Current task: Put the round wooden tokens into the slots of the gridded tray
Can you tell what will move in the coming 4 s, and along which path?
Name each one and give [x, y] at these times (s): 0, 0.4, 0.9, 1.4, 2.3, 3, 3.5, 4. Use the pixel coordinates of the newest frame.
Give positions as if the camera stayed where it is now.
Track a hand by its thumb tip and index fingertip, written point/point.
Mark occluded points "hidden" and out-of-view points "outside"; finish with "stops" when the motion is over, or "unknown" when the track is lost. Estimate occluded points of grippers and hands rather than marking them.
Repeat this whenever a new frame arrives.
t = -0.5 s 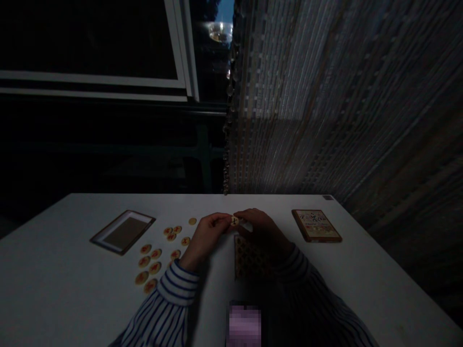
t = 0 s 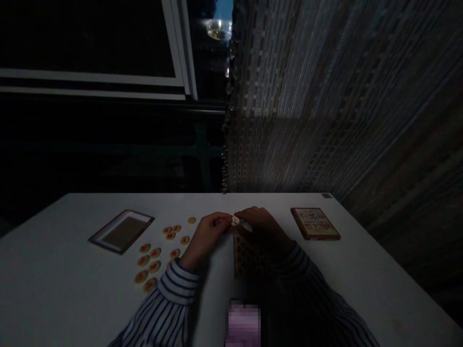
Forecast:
round wooden token with dark marking: [236, 221] [242, 221] [254, 225] hidden hidden hidden hidden hidden
left hand: [233, 219]/[235, 219] [233, 221]/[235, 219] [233, 229]/[236, 225] [232, 235]/[234, 226] [232, 239]/[235, 231] stops
right hand: [237, 228]/[234, 217] [244, 228]/[240, 218] [257, 233]/[255, 229] [260, 238]/[260, 237] [257, 239]/[258, 238] [258, 239]/[259, 239] stops

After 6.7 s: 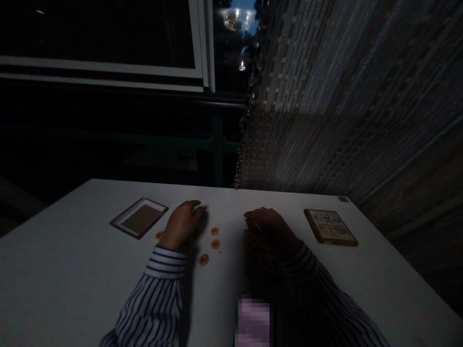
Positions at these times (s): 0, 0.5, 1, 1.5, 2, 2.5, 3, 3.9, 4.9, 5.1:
round wooden token with dark marking: hidden hidden hidden hidden hidden hidden [210, 207] [236, 213] [245, 216] [248, 217]
left hand: [202, 210]/[200, 202] [206, 213]/[205, 207] [208, 214]/[209, 211] [209, 215]/[211, 215] [208, 217]/[210, 217] [208, 213]/[210, 214] [212, 209]/[213, 200] [237, 214]/[237, 207] [244, 216]/[249, 216] [245, 218]/[249, 218]
right hand: [249, 221]/[245, 216] [248, 226]/[242, 221] [247, 228]/[242, 224] [246, 230]/[242, 225] [246, 230]/[241, 225] [246, 231]/[241, 226] [246, 231]/[241, 226] [264, 220]/[258, 213] [259, 223]/[252, 217] [257, 222]/[250, 218]

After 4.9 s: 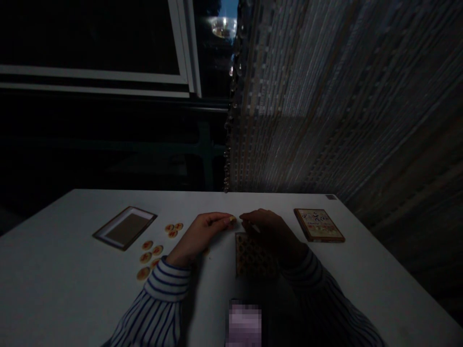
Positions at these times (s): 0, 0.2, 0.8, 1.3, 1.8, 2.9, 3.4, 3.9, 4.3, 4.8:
round wooden token with dark marking: [231, 219] [234, 220] [235, 222] [236, 223] [242, 227] [257, 226] [254, 228] stops
left hand: [230, 219]/[236, 219] [232, 221]/[237, 221] [234, 224]/[237, 221] [236, 227]/[237, 220] [241, 229]/[243, 224] [255, 226]/[256, 224] [257, 233]/[257, 225] [254, 230]/[252, 229] [250, 225]/[253, 228] [252, 226]/[256, 223]
right hand: [247, 225]/[240, 220] [244, 225]/[237, 221] [243, 226]/[235, 224] [242, 224]/[236, 221] [260, 229]/[252, 222] [262, 235]/[258, 227] [261, 230]/[258, 229] unknown

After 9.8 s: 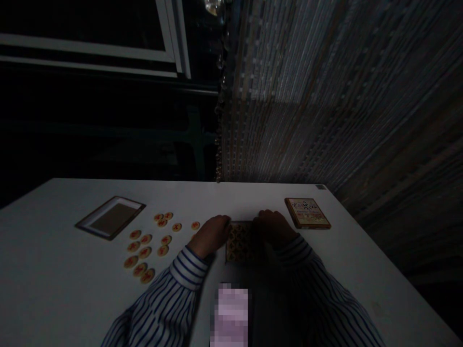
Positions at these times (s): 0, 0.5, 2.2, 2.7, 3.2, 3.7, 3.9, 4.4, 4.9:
right hand: [258, 225]/[259, 226] [259, 224]/[259, 226] [260, 224]/[259, 223] [271, 242]/[264, 228] [268, 267]/[259, 245] [265, 263]/[257, 245] [265, 261]/[257, 243] stops

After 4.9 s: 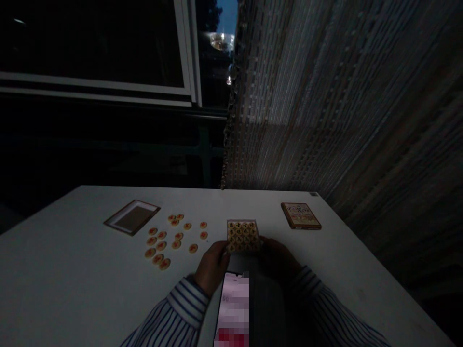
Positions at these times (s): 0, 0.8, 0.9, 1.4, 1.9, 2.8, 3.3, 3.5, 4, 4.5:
round wooden token with red marking: [193, 248] hidden hidden hidden hidden [199, 244] [219, 236] [226, 236] hidden hidden
left hand: [227, 254]/[231, 243] [197, 249]/[196, 237] [196, 250]/[196, 238] [195, 254]/[197, 241] [194, 251]/[197, 242] [201, 246]/[199, 237] [220, 239]/[216, 227] [226, 240]/[223, 228] [231, 248]/[230, 237] [230, 247]/[229, 240]
right hand: [261, 253]/[256, 238] [228, 245]/[225, 240] [222, 247]/[218, 241] [218, 251]/[213, 248] [218, 254]/[213, 250] [223, 251]/[217, 247] [237, 240]/[232, 239] [240, 237]/[236, 236] [235, 242]/[230, 241] [237, 242]/[232, 241]

